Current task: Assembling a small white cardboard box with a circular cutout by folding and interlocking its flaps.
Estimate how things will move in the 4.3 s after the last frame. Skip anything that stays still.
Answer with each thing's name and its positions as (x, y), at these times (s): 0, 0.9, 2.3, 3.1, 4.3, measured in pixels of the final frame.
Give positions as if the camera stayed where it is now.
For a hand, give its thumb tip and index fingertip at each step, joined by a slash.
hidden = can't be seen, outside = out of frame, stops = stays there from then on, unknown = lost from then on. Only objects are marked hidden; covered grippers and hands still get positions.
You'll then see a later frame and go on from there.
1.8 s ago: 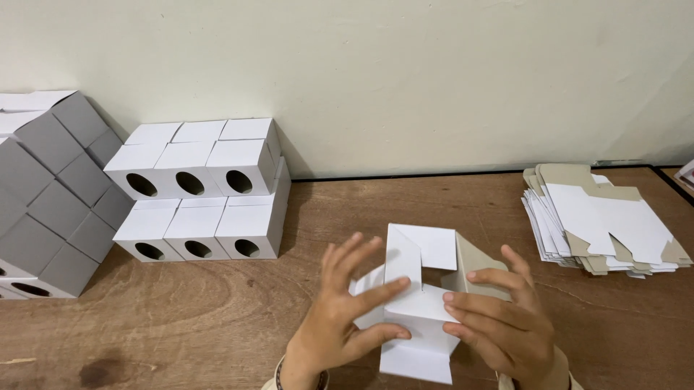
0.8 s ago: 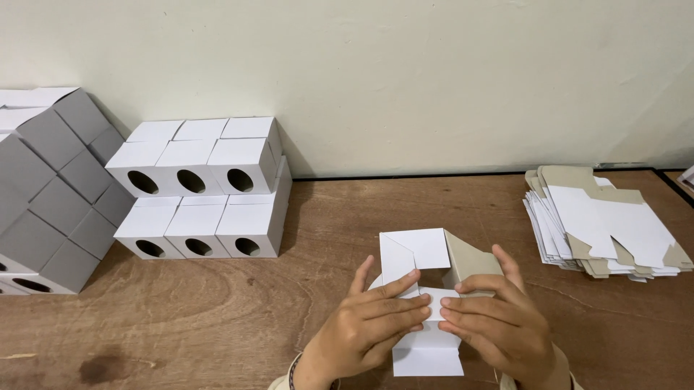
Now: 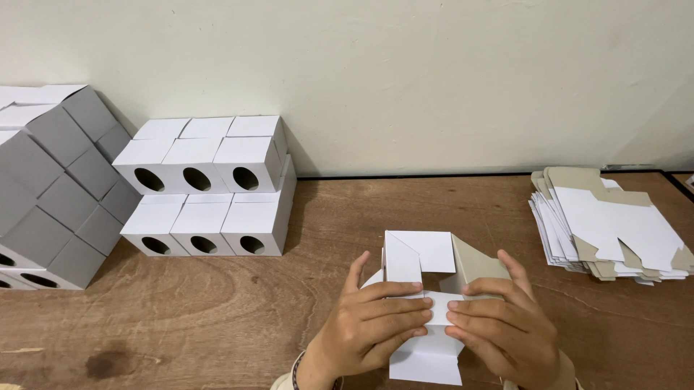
white cardboard box with a circular cutout: (425, 295) (426, 303) (427, 293) (422, 313) (432, 305)
left hand: (423, 328)/(429, 319) (428, 338)/(433, 330) (425, 334)/(436, 325) outside/(428, 285) (421, 387)/(418, 303)
right hand: (448, 329)/(453, 321) (446, 342)/(457, 336) (447, 343)/(456, 335) (433, 383)/(438, 348) (549, 389)/(512, 319)

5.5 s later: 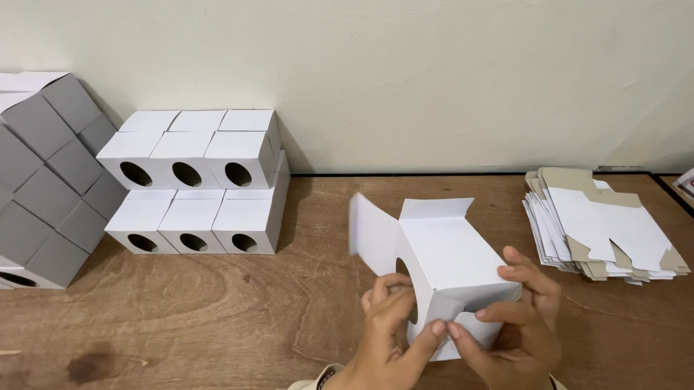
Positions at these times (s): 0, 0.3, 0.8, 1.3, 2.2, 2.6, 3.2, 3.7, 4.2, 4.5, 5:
white cardboard box with a circular cutout: (450, 276) (450, 276) (439, 283) (430, 285) (437, 286) (433, 290) (413, 288) (410, 286) (417, 288) (421, 286) (438, 292)
left hand: (443, 322)/(427, 324) (438, 318)/(425, 341) (434, 320)/(412, 342) (430, 316)/(406, 338) (431, 320)/(410, 339) (438, 333)/(429, 334) (412, 316)/(385, 339) (404, 316)/(395, 318) (402, 307)/(381, 321) (405, 304)/(409, 311) (426, 307)/(439, 288)
right hand: (452, 318)/(482, 321) (457, 318)/(485, 321) (457, 323)/(476, 317) (448, 324)/(457, 314) (457, 320)/(461, 313) (450, 323)/(458, 309) (425, 331)/(433, 313) (434, 355)/(432, 308) (467, 303)/(481, 330) (465, 298)/(481, 330) (468, 296)/(500, 332)

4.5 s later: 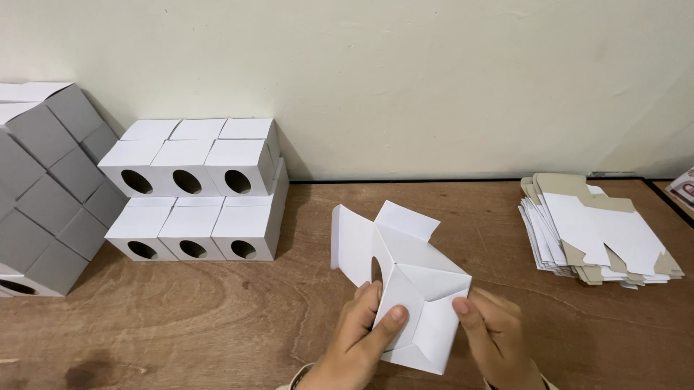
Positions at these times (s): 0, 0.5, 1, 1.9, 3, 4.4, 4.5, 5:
white cardboard box with a circular cutout: (416, 290) (434, 296) (419, 285) (410, 282) (396, 270) (396, 270) (396, 270) (383, 262)
left hand: (401, 308)/(405, 316) (421, 311)/(434, 293) (395, 293)/(387, 322) (397, 288)/(394, 319) (401, 307)/(392, 313) (400, 307)/(399, 302) (402, 305)/(391, 311) (385, 286)/(383, 274)
right hand: (460, 302)/(477, 333) (463, 300)/(494, 335) (461, 290)/(472, 322) (455, 285)/(459, 312) (440, 300)/(440, 319) (441, 295)/(438, 309) (444, 297)/(440, 313) (427, 297)/(427, 310)

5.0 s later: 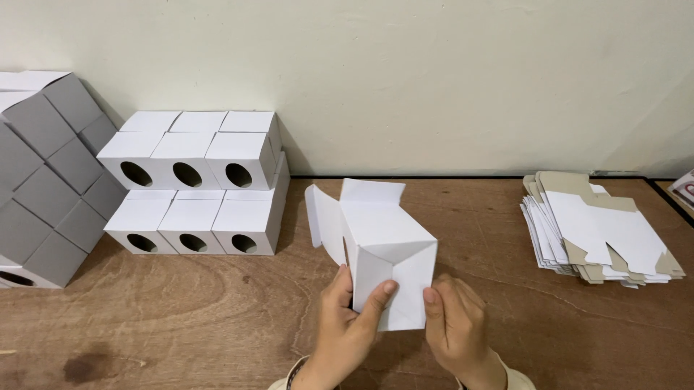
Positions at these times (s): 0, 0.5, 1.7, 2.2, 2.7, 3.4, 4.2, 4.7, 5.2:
white cardboard box with a circular cutout: (387, 258) (355, 243) (418, 261) (431, 295) (453, 330) (446, 344) (442, 351) (442, 345) (435, 345)
left hand: (390, 282)/(387, 270) (359, 269)/(360, 268) (405, 329)/(379, 260) (399, 360)/(372, 262) (416, 385)/(411, 274) outside/(421, 357) (391, 377)/(396, 384) outside/(403, 363) (395, 372)/(403, 347)
right hand: (432, 294)/(431, 306) (407, 297)/(412, 306) (417, 316)/(507, 332) (520, 381)/(524, 298) (504, 385)/(525, 383) (536, 378)/(514, 375) (551, 388)/(494, 364) (497, 374)/(506, 367) (480, 376)/(522, 387)

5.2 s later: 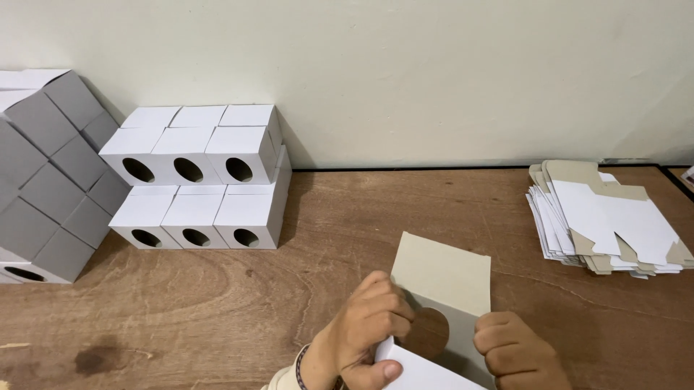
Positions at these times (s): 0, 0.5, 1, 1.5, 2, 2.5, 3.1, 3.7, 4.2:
white cardboard box with a circular cutout: (436, 338) (424, 330) (429, 330) (435, 331) (439, 335) (421, 344) (456, 325) (452, 292) (409, 296)
left hand: (394, 366)/(403, 340) (374, 350)/(375, 344) (383, 362)/(382, 354) (387, 383)/(385, 364) (393, 383)/(395, 360) (419, 361)/(394, 378) (436, 350)/(412, 284) (445, 363)/(432, 277) (389, 368)/(374, 280)
right hand: (482, 369)/(526, 380) (477, 350)/(480, 353) (495, 375)/(497, 364) (511, 380)/(492, 357) (478, 366)/(500, 374) (444, 381)/(460, 389) (466, 365)/(479, 371) outside/(520, 369) (480, 320)/(501, 315)

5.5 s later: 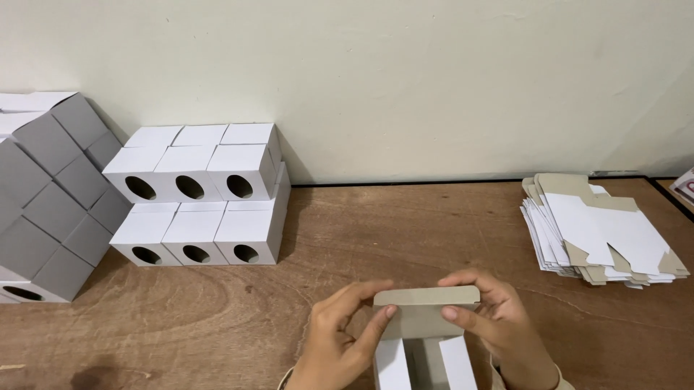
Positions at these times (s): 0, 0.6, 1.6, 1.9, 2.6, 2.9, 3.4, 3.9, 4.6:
white cardboard box with a circular cutout: (425, 347) (414, 340) (421, 361) (415, 356) (420, 354) (431, 366) (427, 357) (435, 363) (463, 302)
left hand: (395, 311)/(396, 294) (371, 315)/(388, 315) (399, 335)/(388, 344) (414, 346)/(416, 316) (407, 339)/(407, 334) (411, 344)/(412, 338) (418, 335)/(414, 338) (415, 334)/(410, 312) (447, 372)/(414, 269)
right hand: (443, 313)/(441, 288) (451, 313)/(439, 317) (453, 333)/(442, 326) (440, 334)/(435, 326) (447, 337)/(443, 333) (452, 340)/(444, 337) (442, 351)/(431, 338) (450, 326)/(443, 322) (636, 344)/(584, 288)

